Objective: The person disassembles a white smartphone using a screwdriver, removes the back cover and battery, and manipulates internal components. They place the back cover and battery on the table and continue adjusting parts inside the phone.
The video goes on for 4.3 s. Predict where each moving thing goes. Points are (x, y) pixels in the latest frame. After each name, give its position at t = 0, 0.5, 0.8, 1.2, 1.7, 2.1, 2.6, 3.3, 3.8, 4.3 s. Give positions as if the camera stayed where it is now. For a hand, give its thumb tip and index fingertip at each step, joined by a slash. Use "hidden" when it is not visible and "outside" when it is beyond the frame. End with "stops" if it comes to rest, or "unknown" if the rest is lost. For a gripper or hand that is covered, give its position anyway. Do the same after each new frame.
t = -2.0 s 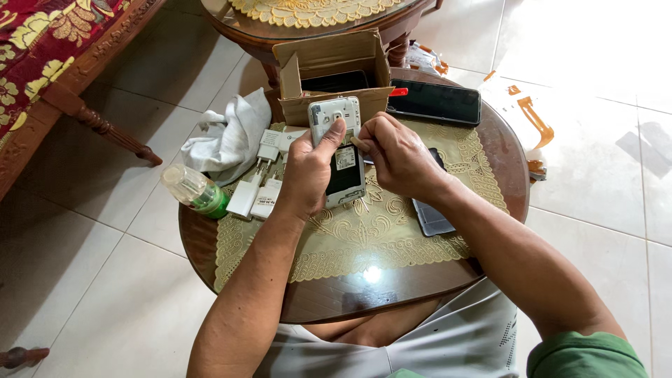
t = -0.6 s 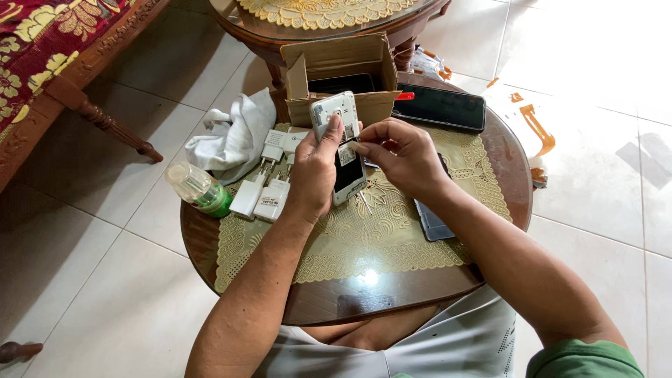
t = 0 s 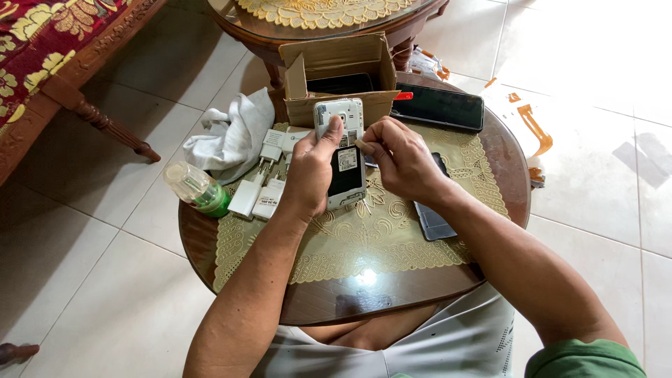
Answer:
white smartphone: (341, 153) (338, 150) (339, 145) (344, 140) (349, 140) (354, 141) (341, 140) (314, 139) (304, 136) (312, 139)
yellow-handled screwdriver: (363, 183) (363, 183) (363, 183) (363, 183) (363, 183) (363, 183) (360, 178) (356, 172) (350, 141) (419, 106)
left hand: (333, 118)/(355, 128) (331, 117)/(354, 127) (339, 119)/(355, 134) (354, 123)/(365, 132) (361, 124)/(364, 123) (371, 133)/(358, 112) (351, 118)/(355, 124) (316, 107)/(332, 110) (311, 121)/(325, 115) (326, 137)/(332, 118)
right hand: (364, 145)/(373, 144) (365, 139)/(366, 139) (362, 146)/(355, 137) (362, 147)/(355, 141) (363, 147)/(361, 147) (360, 147)/(371, 155) (358, 153)/(365, 155) (349, 171)/(368, 160) (363, 160)/(358, 147) (413, 99)/(404, 98)

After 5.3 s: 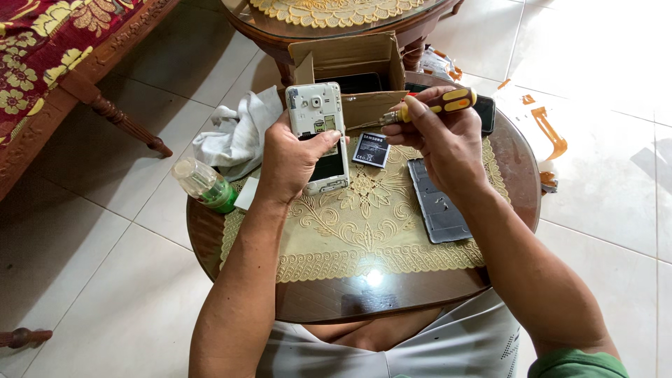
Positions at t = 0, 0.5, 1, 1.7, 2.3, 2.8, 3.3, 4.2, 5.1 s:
yellow-handled screwdriver: (412, 112) (404, 115) (402, 117) (393, 130) (393, 127) (388, 124) (380, 118) (380, 123) (384, 153)
right hand: (418, 103)/(416, 98) (410, 108)/(412, 103) (408, 110)/(409, 106) (388, 132)/(400, 117) (403, 119)/(405, 111) (417, 117)/(421, 86) (417, 116)/(428, 84) (423, 116)/(429, 96) (383, 157)/(401, 173)

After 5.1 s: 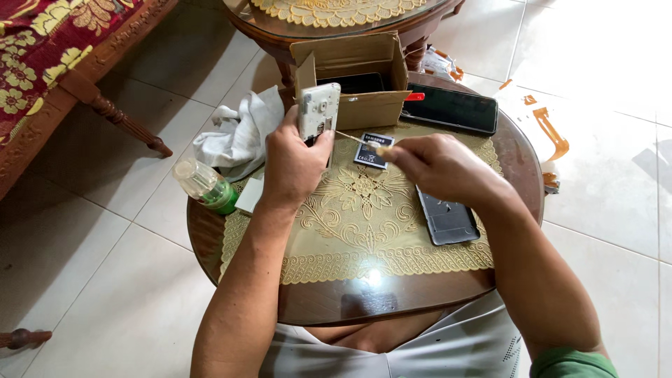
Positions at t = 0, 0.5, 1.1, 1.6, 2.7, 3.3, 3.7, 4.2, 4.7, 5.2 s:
white smartphone: (318, 128) (325, 123) (326, 123) (333, 125) (341, 153) (345, 158) (346, 160) (340, 159) stops
yellow-handled screwdriver: (386, 153) (372, 159) (374, 164) (379, 172) (400, 152) (394, 154) (387, 147) (427, 157) (459, 178) (469, 161)
left hand: (328, 133)/(324, 121) (334, 127)/(329, 105) (337, 129)/(330, 107) (343, 132)/(336, 111) (351, 146)/(357, 143) (349, 152)/(355, 144) (349, 152)/(356, 142) (345, 152)/(355, 144) (340, 149)/(349, 141) (341, 144)/(348, 138)
right hand: (384, 158)/(402, 174) (361, 157)/(365, 168) (359, 163)/(368, 165) (357, 168)/(371, 165) (363, 150)/(366, 147) (369, 153)/(372, 152) (371, 153)/(375, 148) (406, 164)/(422, 165) (441, 189)/(454, 192) (447, 172)/(454, 176)

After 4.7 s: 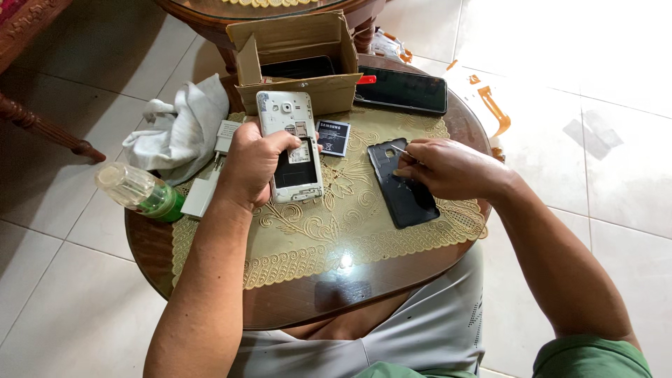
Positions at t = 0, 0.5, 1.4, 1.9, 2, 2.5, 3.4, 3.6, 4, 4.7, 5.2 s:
white smartphone: (291, 146) (290, 146) (241, 89) (286, 116) (284, 128) (244, 87) (239, 90) (239, 90) (240, 89) (243, 89) (247, 86)
yellow-handled screwdriver: (416, 161) (423, 142) (315, 114) (365, 116) (365, 118) (343, 147) (305, 158) (307, 156) (307, 156) stops
left hand: (293, 138)/(302, 129) (293, 133)/(300, 126) (180, 88)/(213, 54) (188, 94)/(272, 91) (255, 122)/(283, 111) (216, 89)/(237, 77) (221, 90)/(229, 73) (220, 91)/(230, 75) (222, 92)/(231, 75) (230, 95)/(236, 74) (243, 99)/(243, 73)
right hand: (399, 173)/(412, 175) (403, 155)/(410, 159) (289, 106)/(296, 130) (332, 97)/(338, 116) (330, 102)/(339, 120) (325, 118)/(315, 120) (293, 151)/(283, 142) (297, 154)/(284, 139) (296, 153)/(281, 137) (295, 155)/(282, 136) (293, 162)/(295, 134)

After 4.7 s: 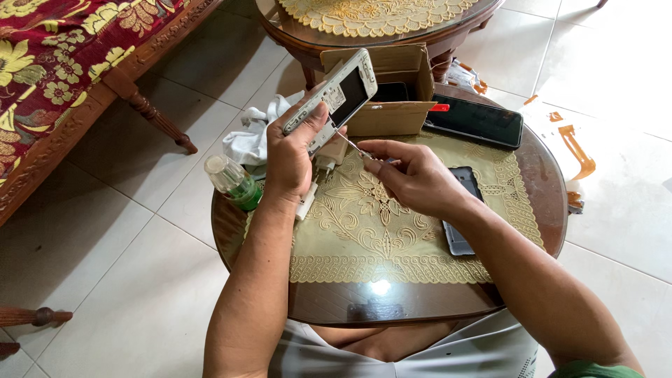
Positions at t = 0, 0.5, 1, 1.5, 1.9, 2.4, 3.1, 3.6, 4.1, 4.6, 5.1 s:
left hand: (320, 106)/(325, 89) (330, 111)/(332, 89) (339, 113)/(337, 88) (342, 116)/(340, 90) (333, 110)/(333, 85) (332, 110)/(331, 86) (329, 108)/(332, 88) (325, 106)/(329, 86) (327, 109)/(333, 88) (335, 113)/(340, 93) (325, 107)/(334, 90)
right hand: (367, 166)/(356, 147) (364, 172)/(369, 146) (366, 160)/(379, 155) (369, 156)/(374, 163) (366, 157)/(385, 167) (368, 160)/(383, 171) (373, 152)/(384, 169) (370, 163)/(384, 170) (360, 171)/(379, 165) (362, 166)/(378, 169) (368, 162)/(362, 153)

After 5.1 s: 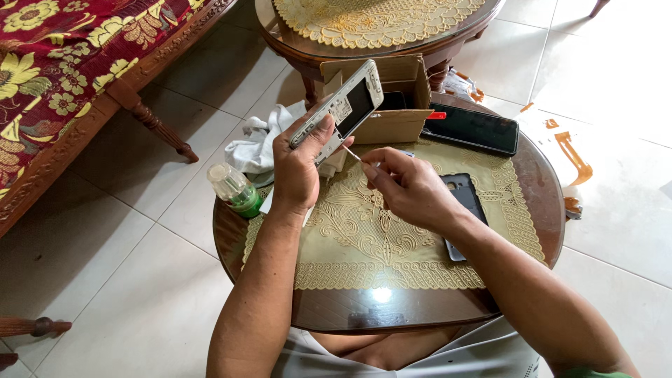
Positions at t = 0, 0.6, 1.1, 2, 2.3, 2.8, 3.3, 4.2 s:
white smartphone: (339, 112) (345, 114) (351, 115) (356, 117) (356, 118) (349, 114) (352, 116) (354, 118)
yellow-handled screwdriver: (378, 176) (378, 177) (377, 179) (381, 186) (380, 193) (380, 190) (385, 188) (380, 180)
left hand: (325, 119)/(334, 102) (330, 121)/(339, 104) (340, 126)/(347, 106) (349, 129)/(352, 108) (350, 129)/(353, 108) (338, 125)/(344, 104) (342, 128)/(347, 108) (343, 127)/(350, 108)
right hand: (367, 171)/(362, 162) (365, 166)/(363, 169) (362, 167)/(365, 180) (368, 162)/(357, 177) (359, 172)/(358, 192) (369, 165)/(359, 185) (370, 163)/(361, 183) (365, 168)/(366, 179)

